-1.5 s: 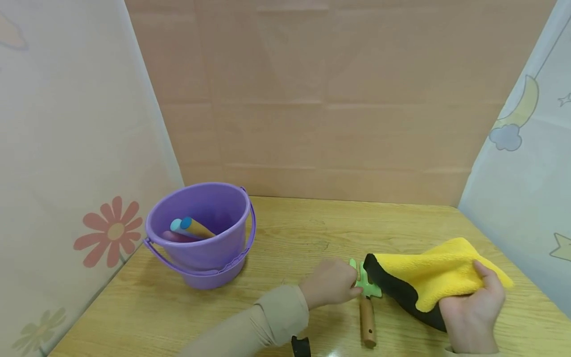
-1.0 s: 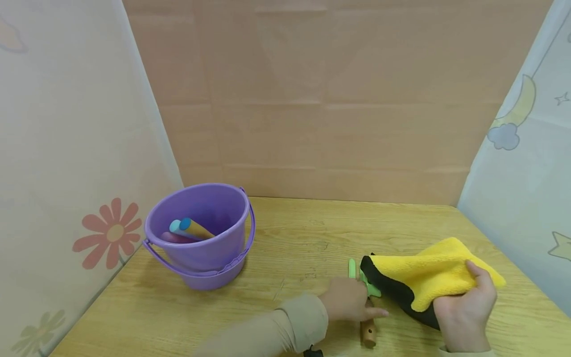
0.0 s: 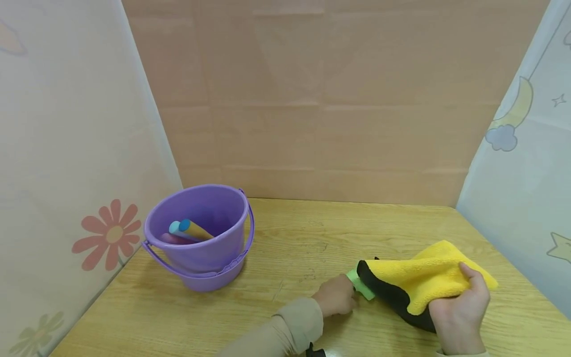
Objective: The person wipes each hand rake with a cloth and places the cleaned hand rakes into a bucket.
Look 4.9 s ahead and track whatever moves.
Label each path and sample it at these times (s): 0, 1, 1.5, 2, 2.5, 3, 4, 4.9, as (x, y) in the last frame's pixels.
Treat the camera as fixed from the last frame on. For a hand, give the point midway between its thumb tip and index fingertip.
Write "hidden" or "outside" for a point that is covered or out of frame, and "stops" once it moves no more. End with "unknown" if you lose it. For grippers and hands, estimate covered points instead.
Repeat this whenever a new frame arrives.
green hand rake with wooden handle: (360, 286) (335, 252) (336, 257) (336, 262) (337, 268) (338, 271) (344, 281) (332, 273)
yellow and black cloth: (425, 282) (382, 259) (377, 256) (375, 255) (383, 254) (385, 260) (373, 288) (371, 273)
left hand: (355, 309) (327, 285) (333, 283) (333, 288) (334, 296) (331, 301) (334, 306) (323, 298)
right hand: (472, 265) (363, 272) (337, 277) (334, 266) (351, 254) (357, 251) (378, 253) (396, 244)

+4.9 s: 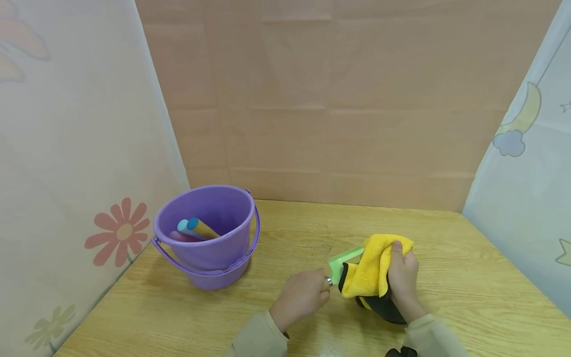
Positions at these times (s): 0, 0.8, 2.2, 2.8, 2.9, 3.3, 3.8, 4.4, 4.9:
green hand rake with wooden handle: (336, 274) (323, 263) hidden (328, 267) (329, 267) (331, 262) (338, 265) (339, 269) (339, 270)
yellow and black cloth: (375, 275) (387, 260) (353, 261) (361, 260) (362, 259) (362, 257) (366, 255) (368, 271) (372, 278)
left hand: (327, 299) (316, 286) (327, 280) (329, 288) (330, 288) (329, 287) (332, 289) (334, 295) (334, 295)
right hand: (400, 247) (430, 239) (332, 286) (343, 279) (344, 278) (349, 271) (363, 257) (371, 255) (374, 250)

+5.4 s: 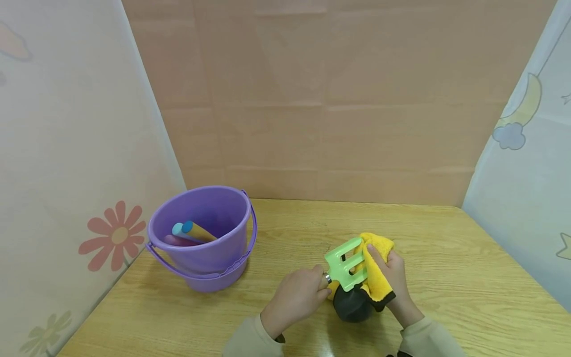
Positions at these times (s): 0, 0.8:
yellow and black cloth: (371, 278) (382, 264)
right hand: (375, 248) (398, 240)

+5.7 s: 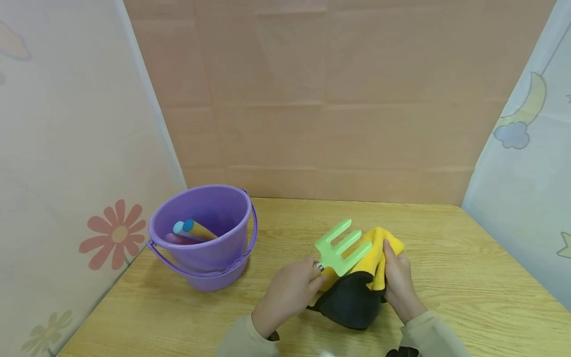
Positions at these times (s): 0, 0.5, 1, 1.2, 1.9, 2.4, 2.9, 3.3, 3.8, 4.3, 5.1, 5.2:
green hand rake with wooden handle: (329, 259) (338, 256) (341, 257) (340, 257) (338, 259) (340, 265) (341, 267) (342, 269) (341, 270) (342, 260) stops
yellow and black cloth: (360, 280) (348, 285) (339, 288) (340, 287) (340, 286) (345, 284) (347, 280) (350, 279) (355, 272) (347, 283) (341, 290) (340, 290)
left hand: (324, 285) (333, 282) (336, 282) (336, 281) (333, 283) (334, 290) (334, 294) (337, 296) (335, 296) (334, 285) stops
right hand: (388, 242) (371, 244) (361, 241) (365, 242) (375, 243) (380, 239) (383, 237) (386, 236) (394, 235) (377, 244) (371, 248) (370, 247)

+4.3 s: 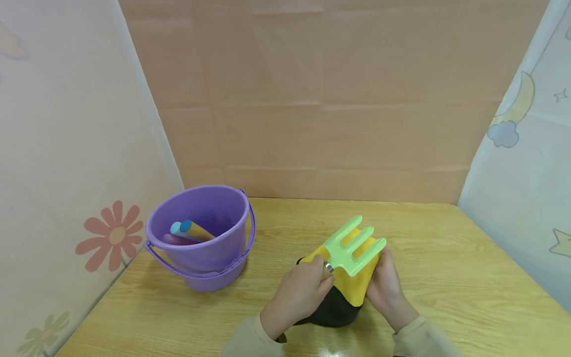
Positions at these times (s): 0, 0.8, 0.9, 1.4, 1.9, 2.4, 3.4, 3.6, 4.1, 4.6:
green hand rake with wooden handle: (339, 259) (341, 260) (340, 260) (339, 263) (341, 267) (340, 268) (338, 271) (338, 271) (341, 264) (346, 259)
left hand: (331, 283) (333, 284) (333, 283) (334, 286) (334, 292) (334, 296) (332, 298) (333, 299) (335, 292) (339, 283)
right hand: (374, 243) (367, 246) (367, 245) (374, 245) (383, 245) (382, 244) (384, 240) (387, 239) (388, 240) (378, 246)

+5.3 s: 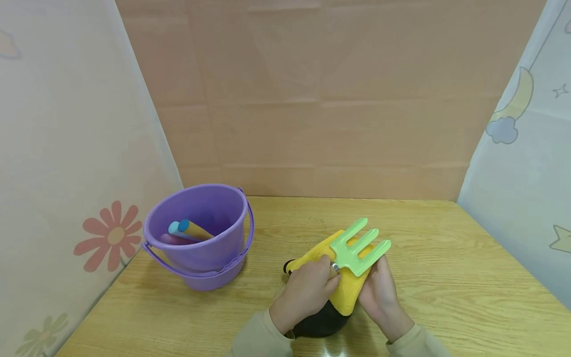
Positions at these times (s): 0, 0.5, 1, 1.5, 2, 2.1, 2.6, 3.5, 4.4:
green hand rake with wooden handle: (345, 259) (343, 262) (343, 265) (340, 267) (339, 269) (338, 268) (332, 266) (322, 252) (305, 225)
left hand: (339, 282) (338, 287) (336, 290) (336, 293) (332, 296) (330, 295) (326, 290) (314, 275) (300, 243)
right hand: (372, 241) (380, 241) (388, 243) (386, 238) (382, 247) (380, 248) (382, 258) (374, 264) (371, 267)

